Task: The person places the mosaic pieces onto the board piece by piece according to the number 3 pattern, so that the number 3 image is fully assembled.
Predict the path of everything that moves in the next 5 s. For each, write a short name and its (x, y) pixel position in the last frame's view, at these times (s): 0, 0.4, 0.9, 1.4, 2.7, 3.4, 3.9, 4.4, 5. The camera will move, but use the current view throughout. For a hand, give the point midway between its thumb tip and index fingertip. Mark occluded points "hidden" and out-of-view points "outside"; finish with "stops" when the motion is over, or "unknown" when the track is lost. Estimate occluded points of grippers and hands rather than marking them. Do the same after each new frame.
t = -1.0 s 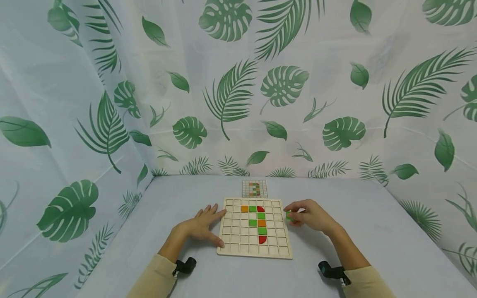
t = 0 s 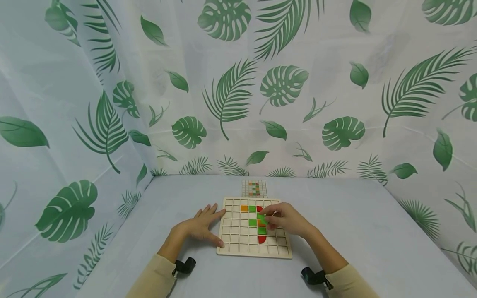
green square mosaic tile: (264, 221) (259, 228) (255, 234) (253, 237) stops
right hand: (270, 217) (265, 224) (261, 229) (259, 232) (260, 239) (262, 228) (277, 209) (287, 205) (290, 206)

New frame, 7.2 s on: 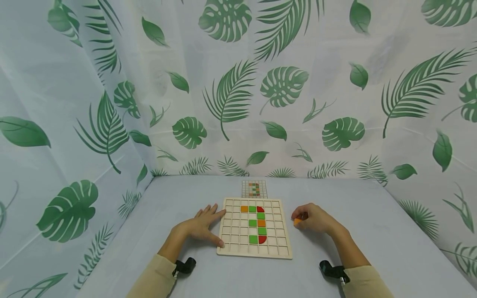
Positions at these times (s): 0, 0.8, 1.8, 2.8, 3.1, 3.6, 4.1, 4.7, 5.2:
orange square mosaic tile: (297, 222) (290, 212) (272, 212) (260, 220) (257, 220) (253, 224) (250, 229) (245, 237) (245, 238)
right hand: (301, 223) (296, 209) (278, 210) (266, 215) (264, 218) (260, 221) (256, 226) (251, 234) (251, 235)

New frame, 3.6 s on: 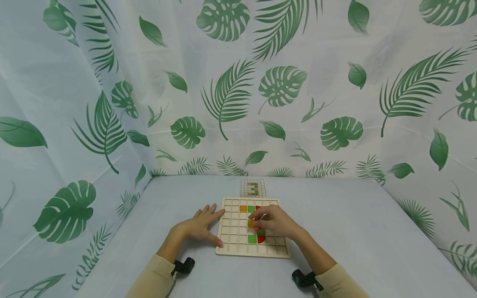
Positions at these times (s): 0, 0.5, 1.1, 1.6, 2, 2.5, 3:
orange square mosaic tile: (252, 223) (248, 229) (244, 236) (243, 238) (243, 238) (243, 239) hidden
right hand: (259, 221) (255, 225) (250, 233) stops

